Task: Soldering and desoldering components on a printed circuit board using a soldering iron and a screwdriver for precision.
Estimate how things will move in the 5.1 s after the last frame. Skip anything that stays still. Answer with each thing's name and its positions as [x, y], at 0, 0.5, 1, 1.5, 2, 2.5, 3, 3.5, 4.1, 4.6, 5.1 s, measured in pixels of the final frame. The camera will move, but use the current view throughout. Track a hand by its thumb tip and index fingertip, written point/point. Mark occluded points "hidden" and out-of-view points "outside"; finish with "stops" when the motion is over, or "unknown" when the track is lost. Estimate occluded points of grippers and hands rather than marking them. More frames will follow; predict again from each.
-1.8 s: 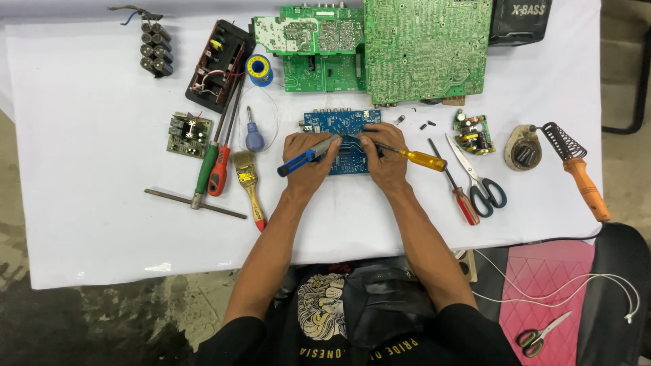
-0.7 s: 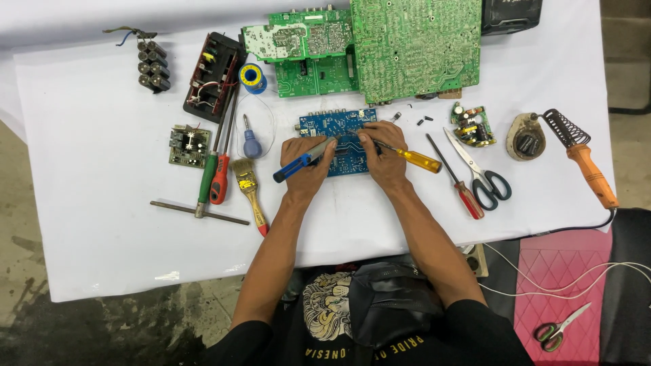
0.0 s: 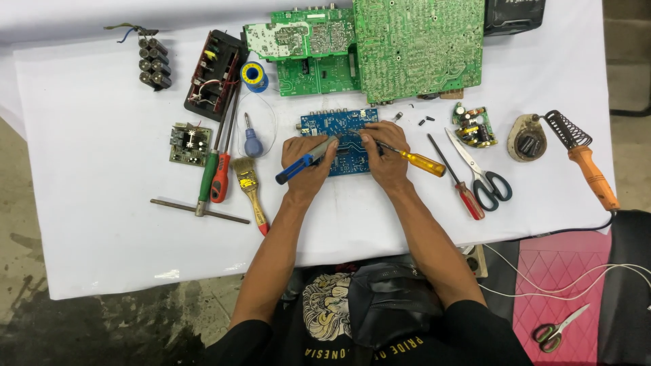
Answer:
blue and grey utility knife: [305, 161] [304, 159] [305, 161] [296, 157] [292, 155] stops
yellow-handled screwdriver: [408, 156] [405, 154] [404, 154] [402, 158] [395, 142] [397, 149] [399, 151] [394, 156] [391, 160] [384, 145] [387, 140]
left hand: [338, 142]/[329, 139] [338, 141]/[330, 141] [337, 141]/[329, 140] [327, 137]/[319, 136] [327, 137]/[319, 139] [325, 136]/[319, 144] [319, 136]/[315, 149] [322, 137]/[316, 150] [321, 136]/[315, 148] [316, 133]/[310, 147] [315, 133]/[310, 146]
right hand: [363, 133]/[361, 132] [362, 134]/[359, 133] [363, 134]/[360, 133] [357, 138]/[355, 135] [348, 136]/[347, 137] [351, 137]/[347, 136] [353, 141]/[349, 139] [347, 145]/[345, 142] [344, 149]/[342, 144] [339, 134]/[337, 131] [339, 138]/[338, 140]

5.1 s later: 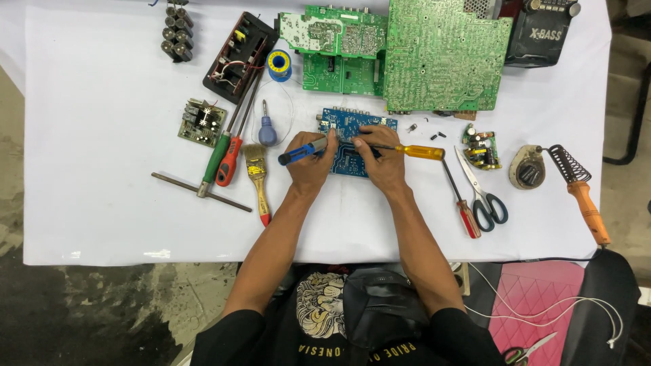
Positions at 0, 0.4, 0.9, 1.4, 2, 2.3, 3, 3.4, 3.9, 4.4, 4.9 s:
blue and grey utility knife: [305, 150] [313, 152] [311, 151] [315, 146] [315, 149] [315, 149] [313, 148] [316, 150] [316, 153] [317, 153] [337, 169]
yellow-handled screwdriver: [403, 148] [414, 154] [409, 162] [418, 154] [421, 157] [429, 152] [437, 148] [437, 149] [438, 155] [431, 154] [428, 152]
left hand: [335, 130]/[328, 143] [344, 135]/[335, 147] [345, 133]/[334, 139] [350, 134]/[340, 134] [351, 138]/[341, 137] [354, 139]/[343, 138] [352, 138]/[342, 138] [353, 139]/[343, 140] [350, 139]/[341, 139] [354, 143]/[343, 147] [374, 167]/[364, 158]
right hand: [356, 139]/[354, 141] [371, 136]/[367, 136] [370, 137]/[367, 135] [381, 133]/[377, 133] [381, 134]/[376, 136] [390, 131]/[384, 139] [404, 130]/[395, 138] [402, 131]/[393, 138] [406, 133]/[397, 140] [398, 135]/[388, 141] [388, 137]/[383, 141]

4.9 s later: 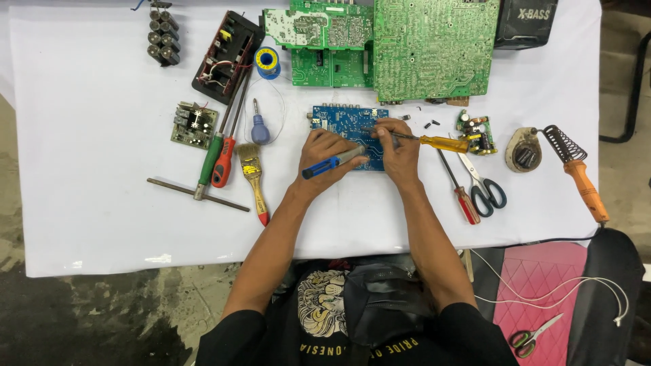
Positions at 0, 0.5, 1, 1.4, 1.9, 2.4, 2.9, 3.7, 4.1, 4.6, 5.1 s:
blue and grey utility knife: [332, 163] [333, 165] [339, 169] [338, 169] [321, 156] [311, 150] stops
yellow-handled screwdriver: [422, 139] [431, 151] [435, 149] [434, 150] [435, 149] [433, 149] [417, 160] [405, 158] stops
left hand: [368, 158]/[357, 149] [367, 161]/[358, 154] [372, 166]/[364, 160] [371, 164]/[362, 157] [354, 141]/[343, 139] [344, 133]/[333, 134] [346, 133]/[337, 132] [346, 133]/[335, 129] [349, 134]/[337, 130] stops
right hand: [380, 127]/[376, 131] [388, 133]/[384, 137] [395, 133]/[389, 137] [393, 134]/[388, 138] [394, 134]/[388, 140] [390, 135]/[387, 142] [384, 134]/[378, 132] [369, 135]/[367, 130] stops

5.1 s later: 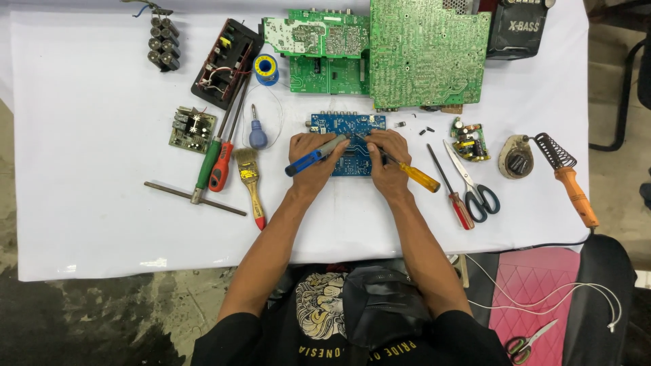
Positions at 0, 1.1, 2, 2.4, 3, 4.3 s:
blue and grey utility knife: [314, 156] [319, 158] [305, 153] [305, 152] [314, 156] [311, 136]
left hand: [348, 142]/[337, 138] [353, 146]/[343, 143] [342, 137]/[331, 136] [342, 136]/[332, 140] [347, 145]/[337, 136] [334, 137]/[327, 132]
right hand: [369, 143]/[367, 140] [380, 137]/[376, 138] [361, 147]/[359, 144] [356, 149]/[355, 145] [367, 149]/[363, 142] [364, 145]/[361, 140]

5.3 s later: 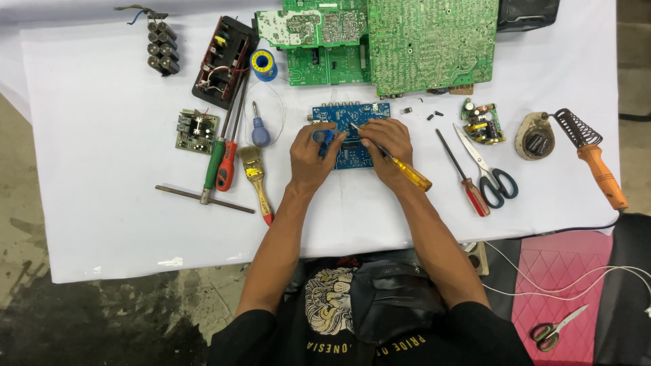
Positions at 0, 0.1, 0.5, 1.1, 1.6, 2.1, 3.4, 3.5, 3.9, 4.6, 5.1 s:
blue and grey utility knife: [323, 135] [320, 131] [325, 137] [328, 146] [323, 142] [320, 136] [334, 173] [331, 172] [337, 173] stops
yellow-handled screwdriver: [397, 162] [397, 159] [401, 158] [405, 158] [415, 152] [431, 140] [431, 168] [436, 166] [432, 163] [439, 163] [433, 165]
left hand: [344, 133]/[335, 130] [342, 133]/[333, 129] [346, 136]/[337, 131] [349, 135]/[341, 126] [347, 135]/[338, 129] [345, 137]/[336, 132] [360, 163]/[354, 156] stops
right hand: [361, 139]/[359, 133] [360, 140]/[358, 133] [363, 140]/[359, 136] [373, 133]/[368, 128] [378, 130]/[372, 130] [392, 129]/[383, 135] [389, 151]/[383, 156] [391, 151]/[386, 158] [388, 151]/[384, 157] [398, 149]/[392, 154] [389, 154]/[386, 160]

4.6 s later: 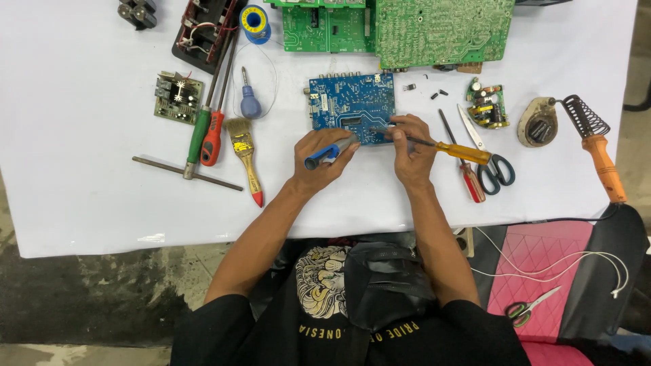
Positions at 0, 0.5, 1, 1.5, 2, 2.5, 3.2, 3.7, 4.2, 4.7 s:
blue and grey utility knife: [330, 153] [332, 154] [334, 156] [321, 145] [321, 145] [319, 145] [322, 144] [321, 152] [330, 153] [337, 159]
yellow-handled screwdriver: [440, 145] [434, 147] [430, 154] [435, 152] [425, 156] [417, 159] [427, 151] [432, 150] [447, 150] [446, 148]
left hand: [356, 142]/[352, 135] [359, 145]/[353, 137] [359, 145]/[354, 137] [349, 137]/[342, 134] [348, 134]/[341, 131] [347, 133]/[340, 128] [352, 139]/[346, 132] [352, 141]/[347, 131] [359, 146]/[354, 137] [366, 153]/[362, 143]
right hand: [398, 128]/[391, 134] [389, 133]/[384, 139] [385, 133]/[381, 137] [391, 129]/[386, 133] [378, 136]/[374, 138] [375, 135]/[371, 137] [380, 135]/[376, 140] [390, 133]/[383, 137] [407, 129]/[398, 136] [404, 130]/[393, 137]

